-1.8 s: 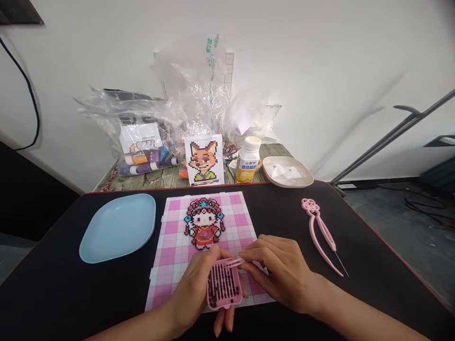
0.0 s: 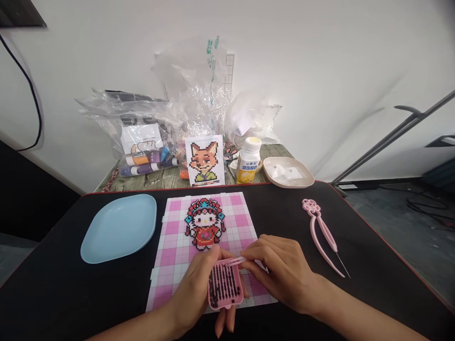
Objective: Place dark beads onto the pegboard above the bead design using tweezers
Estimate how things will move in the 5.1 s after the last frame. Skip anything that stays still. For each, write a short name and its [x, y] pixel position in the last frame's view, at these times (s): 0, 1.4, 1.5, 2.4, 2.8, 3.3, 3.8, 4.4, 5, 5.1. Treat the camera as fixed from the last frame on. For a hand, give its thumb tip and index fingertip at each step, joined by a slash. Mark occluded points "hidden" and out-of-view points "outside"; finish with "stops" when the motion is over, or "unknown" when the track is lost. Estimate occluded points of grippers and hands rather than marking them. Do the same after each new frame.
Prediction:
small pink tweezers: [235, 260] [247, 220] [248, 219] [243, 221] [247, 215] [248, 220] [250, 220] [255, 220] [254, 223] [253, 224]
left hand: [221, 244]/[248, 263] [216, 241]/[237, 268] [218, 244]/[235, 271] [217, 253]/[233, 266] [214, 250]/[233, 265] [212, 245]/[232, 264] [215, 254]/[230, 262] [214, 251]/[230, 261] [215, 248]/[232, 263] [213, 248]/[233, 265]
right hand: [245, 265]/[245, 262] [252, 220]/[252, 223] [252, 220]/[252, 222] [248, 221]/[248, 223] [253, 217]/[252, 219] [253, 220]/[254, 221] [254, 222]/[255, 222] [257, 221]/[259, 224] stops

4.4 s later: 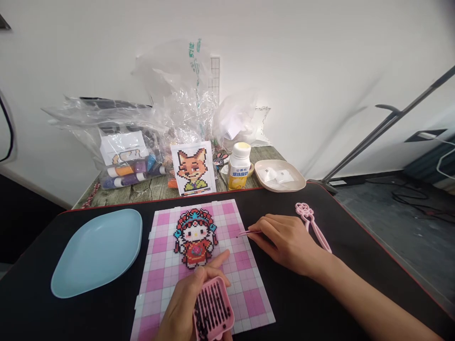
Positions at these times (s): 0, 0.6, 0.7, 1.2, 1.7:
small pink tweezers: [248, 232] [247, 236] [246, 237] [242, 237] [240, 237]

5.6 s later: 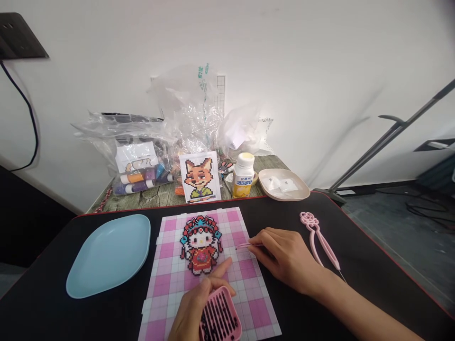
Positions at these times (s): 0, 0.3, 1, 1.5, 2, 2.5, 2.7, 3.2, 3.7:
small pink tweezers: [247, 245] [248, 244] [248, 244] [244, 245] [246, 240] [241, 263] [242, 285] [246, 266] [241, 248]
right hand: [251, 246]/[252, 248] [252, 246]/[254, 247] [251, 246]/[254, 247] [247, 247]/[249, 248] [250, 242]/[252, 243] [251, 267]/[251, 264] [249, 285]/[248, 284] [250, 270]/[247, 265] [251, 248]/[245, 248]

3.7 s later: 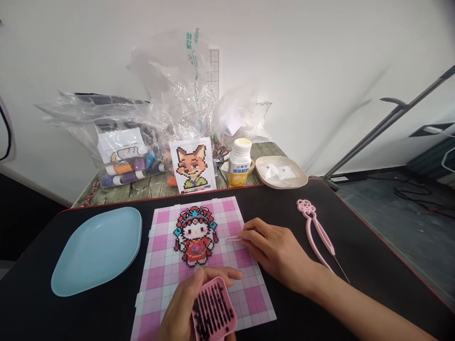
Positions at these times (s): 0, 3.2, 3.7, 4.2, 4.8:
pink slotted bead tray: [213, 310] hidden hidden [213, 312] outside
small pink tweezers: [236, 239] [251, 232] [254, 232] [253, 232] [247, 245]
right hand: [246, 238]/[240, 239] [252, 230]/[257, 234] [254, 230]/[260, 234] [255, 230]/[262, 234] [252, 245]/[251, 246]

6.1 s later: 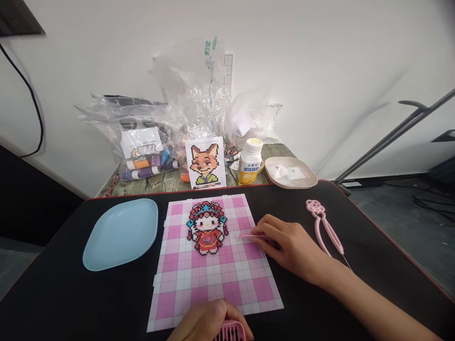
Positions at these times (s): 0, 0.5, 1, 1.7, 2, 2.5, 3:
pink slotted bead tray: hidden hidden [215, 326] [114, 325] [113, 327] [126, 321] [131, 324]
small pink tweezers: [249, 237] [250, 240] [253, 243] [270, 311] [272, 306] [287, 275] [259, 206]
pink checkered pegboard with bead design: [210, 253] [210, 253] [210, 251] [211, 251] [212, 252] [221, 253] [223, 253]
right hand: [256, 238]/[252, 237] [253, 242]/[252, 241] [253, 298]/[251, 251] [264, 313]/[257, 282] [277, 295]/[260, 275] [283, 271]/[269, 262] [263, 212]/[258, 218]

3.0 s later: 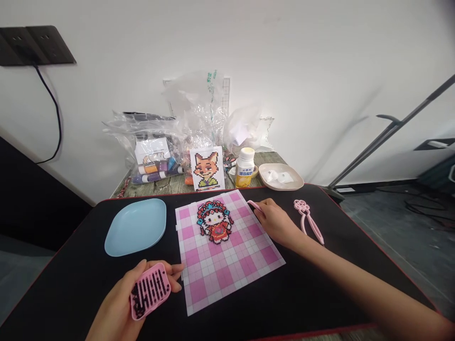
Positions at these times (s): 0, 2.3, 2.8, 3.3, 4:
pink slotted bead tray: [150, 291] hidden hidden [213, 319] [209, 245]
small pink tweezers: [254, 205] [210, 212] [290, 315] [283, 304] [240, 212]
pink checkered pegboard with bead design: [223, 244] [218, 264] [217, 263] [216, 256] [217, 251]
right hand: [257, 210]/[253, 216] [216, 210]/[205, 208] [276, 320]/[268, 268] [264, 304]/[264, 262] [245, 214]/[240, 214]

